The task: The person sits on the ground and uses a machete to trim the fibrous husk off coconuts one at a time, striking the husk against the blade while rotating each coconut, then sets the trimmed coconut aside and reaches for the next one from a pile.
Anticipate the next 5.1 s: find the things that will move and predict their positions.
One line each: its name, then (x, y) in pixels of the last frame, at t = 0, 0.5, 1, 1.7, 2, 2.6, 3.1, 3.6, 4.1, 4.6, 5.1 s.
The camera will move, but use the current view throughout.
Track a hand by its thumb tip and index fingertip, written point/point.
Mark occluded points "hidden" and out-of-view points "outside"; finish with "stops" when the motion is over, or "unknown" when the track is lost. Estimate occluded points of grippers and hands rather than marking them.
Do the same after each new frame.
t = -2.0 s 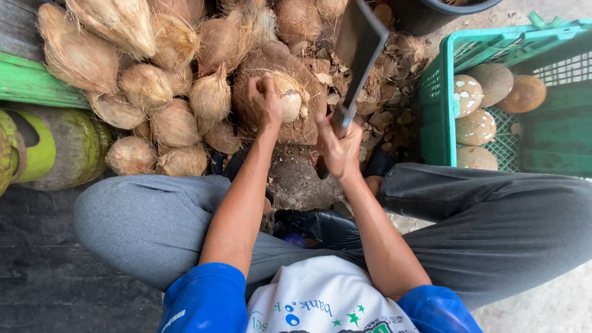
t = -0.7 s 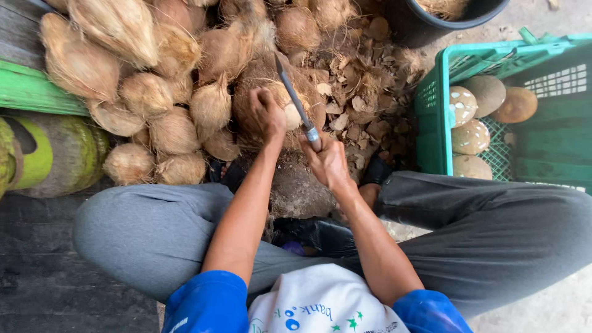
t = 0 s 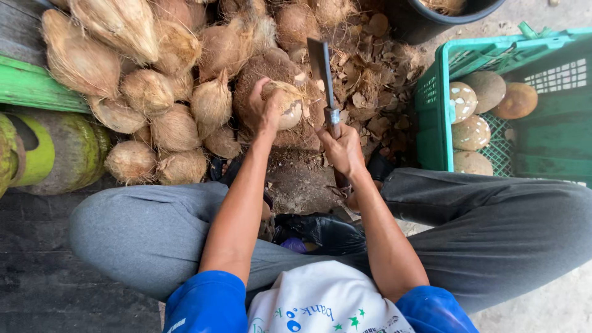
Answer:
machete with dark blade and wooden handle: (330, 100) (329, 107) (330, 105) (316, 112) (315, 116) (317, 103) (317, 103) (308, 116) (305, 125) (375, 92) (342, 90)
partly trimmed pale coconut: (281, 105) (282, 104) (283, 106) (287, 104) (280, 107) (279, 106) (281, 106) (277, 106) (267, 107) (278, 106) (278, 105)
left hand: (278, 87)/(267, 82) (272, 82)/(270, 85) (272, 87)/(270, 89) (277, 86)/(271, 86) (271, 85)/(269, 84) (276, 87)/(266, 86) (276, 86)/(266, 85) (282, 88)/(266, 88) (272, 90)/(243, 85) (280, 84)/(268, 83) (264, 79)/(265, 90)
right hand: (318, 131)/(326, 145) (309, 135)/(314, 150) (317, 132)/(323, 146) (310, 142)/(311, 149) (314, 147)/(319, 152) (311, 135)/(320, 148) (311, 137)/(320, 148) (304, 144)/(311, 154) (305, 151)/(310, 157) (355, 119)/(360, 128) (319, 128)/(322, 140)

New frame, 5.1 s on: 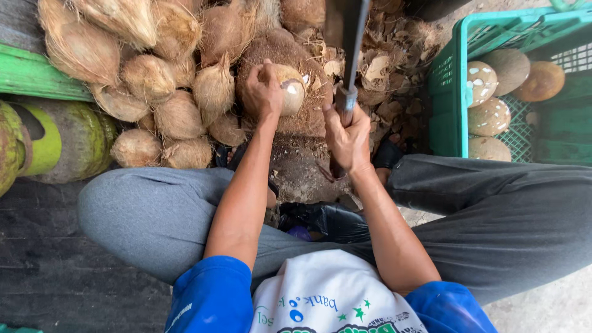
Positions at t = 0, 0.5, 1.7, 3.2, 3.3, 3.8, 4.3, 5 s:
machete with dark blade and wooden handle: (349, 72) (333, 92) (318, 98) (317, 104) (317, 97) (336, 79) (314, 100) (314, 109)
left hand: (266, 62)/(269, 73) (272, 65)/(269, 69) (273, 70)/(268, 70) (265, 64)/(267, 71) (264, 65)/(265, 70) (268, 69)/(269, 74) (270, 71)/(273, 77) (266, 74)/(268, 78)
right hand: (324, 114)/(327, 126) (316, 117)/(321, 131) (313, 122)/(320, 135) (311, 126)/(318, 140) (312, 126)/(319, 141) (316, 120)/(325, 137) (312, 127)/(316, 138) (306, 138)/(313, 146)

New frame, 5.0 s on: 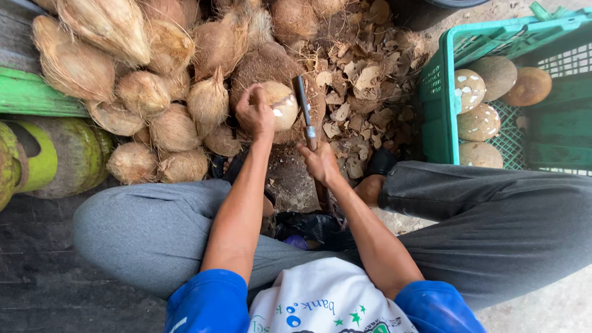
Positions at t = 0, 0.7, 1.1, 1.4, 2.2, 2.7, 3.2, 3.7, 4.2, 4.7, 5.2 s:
machete with dark blade and wooden handle: (307, 118) (325, 98) (311, 101) (306, 109) (319, 103) (310, 102) (315, 111) (322, 96) (313, 108) (302, 104) (323, 89)
left hand: (258, 86)/(261, 89) (266, 76)/(258, 81) (257, 74)/(259, 81) (257, 72)/(257, 77) (258, 75)/(261, 82) (259, 75)/(260, 81) (261, 75)/(264, 82) (265, 72)/(263, 78) (261, 73)/(261, 80) (264, 76)/(263, 81) (265, 77)/(264, 83)
right hand: (300, 147)/(307, 154) (316, 130)/(323, 143) (303, 132)/(314, 149) (298, 136)/(310, 148) (309, 129)/(313, 140) (300, 129)/(309, 143) (309, 134)/(310, 141) (308, 127)/(315, 142) (303, 132)/(308, 144) (298, 133)/(307, 144) (309, 128)/(316, 142)

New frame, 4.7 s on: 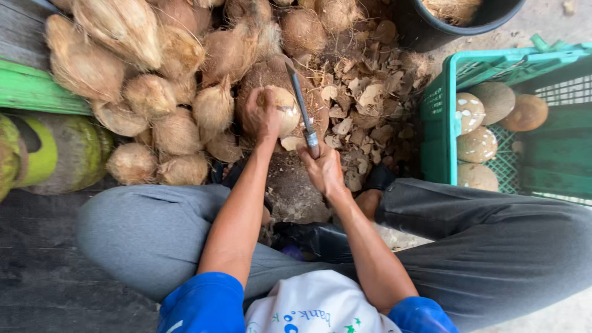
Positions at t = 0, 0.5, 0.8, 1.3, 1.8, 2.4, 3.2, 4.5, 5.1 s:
machete with dark blade and wooden handle: (305, 117) (327, 105) (320, 123) (327, 107) (315, 125) (360, 100) (340, 109) (327, 124) (337, 117)
left hand: (269, 88)/(267, 92) (270, 89)/(268, 94) (270, 86)/(268, 90) (268, 88)/(266, 94) (274, 88)/(270, 92) (288, 86)/(283, 89) (278, 80)/(279, 90) (279, 83)/(283, 91) (284, 82)/(284, 91)
right hand: (300, 146)/(308, 157) (311, 141)/(316, 155) (308, 149)/(307, 153) (310, 143)/(315, 157) (304, 149)/(310, 159) (337, 131)/(342, 133) (319, 139)/(322, 149) (316, 142)/(320, 154) (320, 139)/(319, 149)

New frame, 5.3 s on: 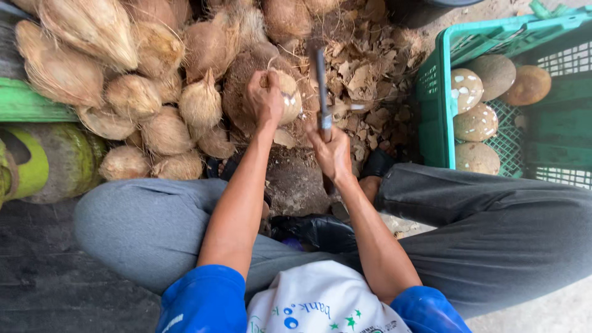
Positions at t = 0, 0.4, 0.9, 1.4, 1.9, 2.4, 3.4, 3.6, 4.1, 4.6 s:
machete with dark blade and wooden handle: (323, 104) (311, 113) (323, 101) (308, 107) (306, 107) (306, 108) (300, 116) (310, 102) (319, 90) (322, 89)
left hand: (271, 71)/(271, 81) (279, 77)/(262, 77) (269, 68)/(269, 83) (266, 74)/(263, 81) (266, 71)/(266, 80) (257, 74)/(257, 85) (256, 77)/(256, 80) (261, 78)/(258, 80) (259, 78)/(257, 81) (256, 80)/(256, 81)
right hand: (308, 129)/(316, 144) (300, 137)/(307, 149) (308, 128)/(319, 143) (299, 134)/(304, 147) (299, 133)/(307, 146) (300, 137)/(308, 150) (301, 138)/(302, 141) (304, 134)/(309, 141) stops

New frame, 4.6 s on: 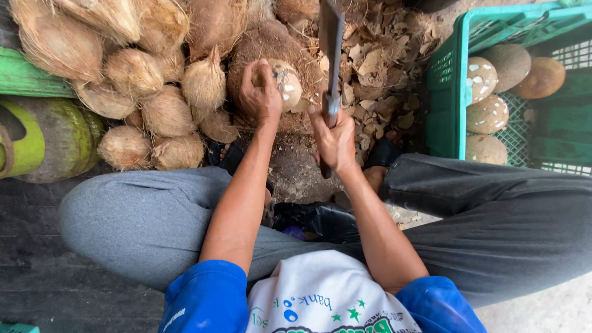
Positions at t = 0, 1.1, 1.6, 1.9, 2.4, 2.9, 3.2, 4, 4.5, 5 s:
machete with dark blade and wooden handle: (332, 74) (347, 72) (321, 94) (322, 87) (324, 84) (325, 98) (368, 72) (313, 87) (328, 80) (307, 97)
left hand: (262, 63)/(262, 64) (270, 67)/(254, 67) (277, 70)/(262, 66) (277, 71)/(262, 68) (276, 70)/(261, 68) (268, 68)/(249, 71) (267, 54)/(266, 59) (263, 59)/(271, 67) stops
right hand: (311, 117)/(317, 132) (327, 108)/(330, 120) (313, 123)/(315, 132) (315, 122)/(317, 128) (314, 120)/(317, 130) (325, 123)/(333, 131) (347, 103)/(351, 118) (305, 119)/(310, 134) (306, 118)/(312, 132) (302, 123)/(305, 132)

